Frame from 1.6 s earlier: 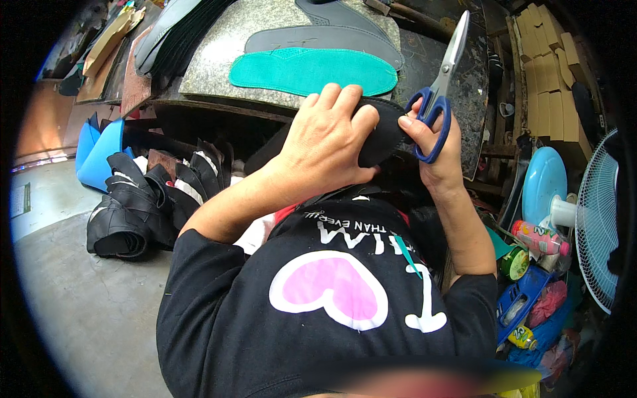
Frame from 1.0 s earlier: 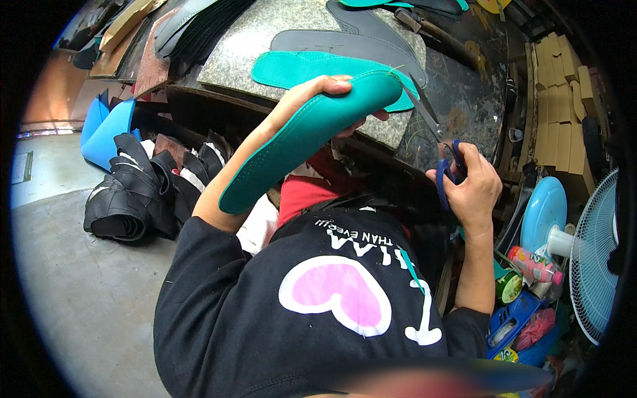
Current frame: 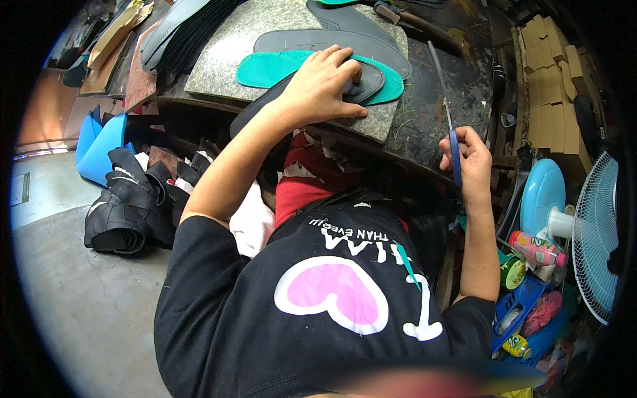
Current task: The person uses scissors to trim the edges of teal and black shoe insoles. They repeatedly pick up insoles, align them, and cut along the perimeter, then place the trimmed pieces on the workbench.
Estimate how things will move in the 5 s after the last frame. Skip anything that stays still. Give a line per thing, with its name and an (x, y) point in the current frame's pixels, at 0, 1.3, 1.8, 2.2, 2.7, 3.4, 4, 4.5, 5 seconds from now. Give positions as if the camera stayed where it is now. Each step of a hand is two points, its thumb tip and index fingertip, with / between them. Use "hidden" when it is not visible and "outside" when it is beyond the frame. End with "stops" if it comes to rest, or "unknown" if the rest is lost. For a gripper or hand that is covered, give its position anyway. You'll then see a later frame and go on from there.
blue-handled scissors: (449, 117) (430, 79) (425, 79) (426, 78) (429, 78) (410, 139) (435, 118) (459, 106) (441, 156)
teal and black insole: (309, 95) (297, 190) (183, 79) (151, 10) (179, 16) hidden hidden hidden hidden
teal and black insole: (309, 68) (309, 68) (309, 68) (309, 68) (309, 68) (307, 74) (296, 66) (354, 151) (324, 135)
left hand: (358, 105)/(356, 73) (315, 206)/(299, 174) (169, 68)/(165, 52) (167, 3)/outside (270, 7)/outside (362, 86)/(348, 52) (348, 72)/(352, 60) (396, 175)/(391, 124) (353, 135)/(344, 118)
right hand: (439, 142)/(447, 141) (405, 99)/(415, 94) (405, 98)/(412, 94) (404, 100)/(412, 95) (405, 97)/(414, 91) (443, 146)/(396, 168) (431, 138)/(420, 143) (409, 135)/(425, 120) (427, 170)/(450, 151)

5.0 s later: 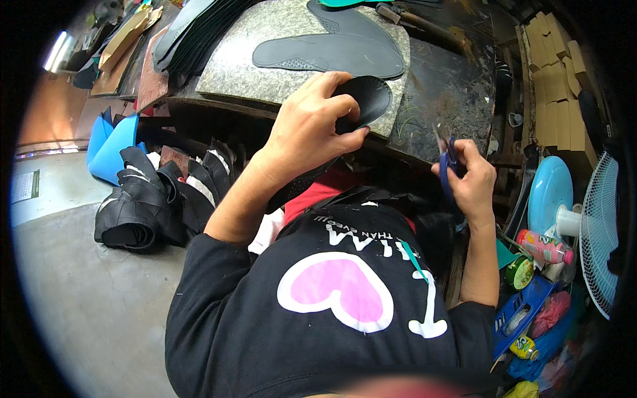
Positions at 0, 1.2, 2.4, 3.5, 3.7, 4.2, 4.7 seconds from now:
blue-handled scissors: (445, 151) (455, 106) (454, 103) (469, 109) (468, 106) (421, 132) (456, 97)
teal and black insole: (328, 129) (346, 149) (310, 142) (185, 23) (185, 23) hidden hidden
teal and black insole: (327, 54) (327, 54) (327, 54) (327, 54) (328, 60) (321, 75) (358, 123)
left hand: (357, 131)/(348, 115) (369, 160)/(381, 126) (360, 104)/(354, 73) (296, 14)/outside (358, 95)/(368, 39) (358, 67)/(346, 44) (382, 151)/(388, 119)
right hand: (431, 165)/(454, 146) (425, 145)/(440, 125) (451, 123)/(449, 127) (458, 125)/(458, 126) (457, 125)/(456, 125) (443, 152)/(407, 161) (424, 132)/(437, 116)

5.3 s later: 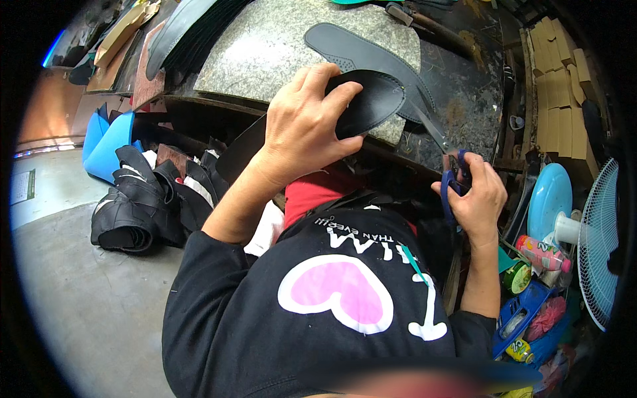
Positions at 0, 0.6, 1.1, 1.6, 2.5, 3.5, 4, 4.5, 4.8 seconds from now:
blue-handled scissors: (445, 151) (438, 165) (448, 149) (444, 146) (506, 119) (487, 119) (485, 119) (475, 121) (447, 157)
teal and black insole: (318, 117) (339, 120) (344, 137) (348, 136) (244, 3) hidden hidden hidden hidden
teal and black insole: (370, 60) (370, 60) (370, 60) (370, 60) (370, 60) (370, 60) (351, 80) (359, 139) (310, 132)
left hand: (347, 129)/(358, 86) (351, 137)/(362, 92) (358, 131)/(366, 109) (356, 125)/(368, 130) (263, 41)/outside (328, 91)/(312, 42) (402, 132)/(414, 85) (378, 160)/(385, 128) (347, 137)/(341, 116)
right hand: (435, 181)/(462, 159) (463, 202)/(430, 196) (429, 179)/(456, 161) (438, 173)/(463, 156) (478, 129)/(485, 123) (461, 129)/(468, 128) (456, 128)/(466, 126) (441, 145)/(455, 135) (443, 179)/(462, 165)

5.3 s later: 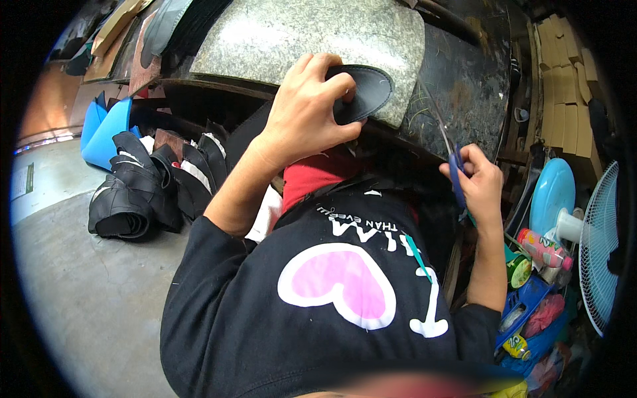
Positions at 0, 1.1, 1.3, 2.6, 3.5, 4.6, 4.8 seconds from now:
blue-handled scissors: (448, 143) (537, 104) (533, 102) (496, 99) (493, 99) (450, 127) (448, 137)
teal and black insole: (314, 109) (404, 113) (313, 30) hidden hidden hidden hidden
bunch of teal and black insoles: outside outside outside outside (355, 16) (357, 36) (357, 36)
left hand: (350, 117)/(346, 90) (360, 143)/(383, 84) (280, 67)/(285, 14) outside (377, 69)/(391, 50) (395, 64)/(382, 64) (385, 55)/(377, 51)
right hand: (441, 165)/(453, 165) (492, 122)/(503, 99) (502, 111)/(502, 98) (470, 108)/(474, 106) (465, 106)/(473, 106) (481, 143)/(431, 154) (472, 150)/(434, 161)

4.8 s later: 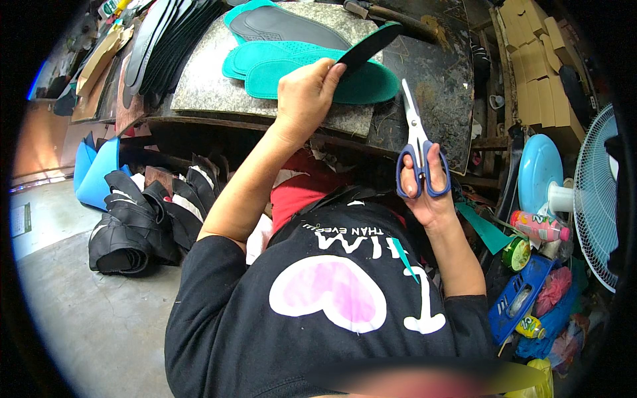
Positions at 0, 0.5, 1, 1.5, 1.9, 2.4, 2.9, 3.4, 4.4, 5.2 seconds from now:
blue-handled scissors: (417, 136) (446, 118) (469, 118) (430, 156) (418, 158) (423, 161) (416, 164) (415, 166) (430, 152) (419, 148)
teal and black insole: (333, 68) (339, 149) (306, 143) (292, 129) (298, 134) (282, 132) (267, 124) (270, 122) (261, 124) (262, 126)
left hand: (344, 70)/(336, 67) (372, 137)/(365, 103) (336, 160)/(326, 137) (308, 144)/(302, 127) (319, 147)/(307, 130) (302, 150)/(306, 127) (295, 148)/(299, 126) (289, 147)/(302, 125) (288, 140)/(291, 118) (287, 135)/(286, 113)
right hand: (442, 144)/(408, 161) (403, 156)/(415, 132) (431, 143)/(446, 134) (433, 183)/(449, 157) (417, 188)/(438, 159) (420, 193)/(437, 168) (413, 198)/(428, 167) (418, 203)/(427, 175) (429, 183)/(446, 161) (422, 175)/(440, 148)

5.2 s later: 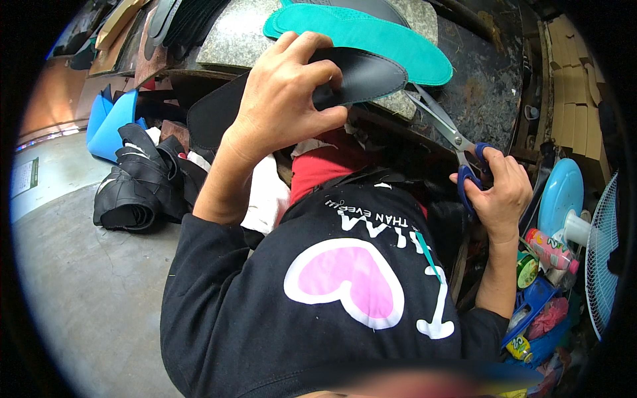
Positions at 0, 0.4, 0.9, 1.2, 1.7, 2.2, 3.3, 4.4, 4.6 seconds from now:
blue-handled scissors: (461, 144) (456, 145) (470, 94) (497, 95) (435, 148) (461, 141) (443, 121) (476, 92) (523, 91)
teal and black insole: (301, 90) (297, 93) (341, 124) (313, 103) (299, 90) (316, 94) (339, 92) (347, 135) (381, 108)
left hand: (327, 103)/(330, 80) (328, 107)/(333, 83) (375, 146)/(399, 111) (347, 119)/(364, 85) (337, 103)/(340, 67) (345, 112)/(352, 73) (325, 72)/(348, 90) (377, 160)/(395, 114) (383, 152)/(414, 86)
right hand: (458, 172)/(483, 150) (459, 176)/(481, 158) (433, 134)/(450, 116) (462, 122)/(479, 109) (421, 185)/(448, 162) (452, 165)/(459, 164) (432, 155)/(460, 134) (460, 139)/(464, 119) (483, 116)/(496, 93)

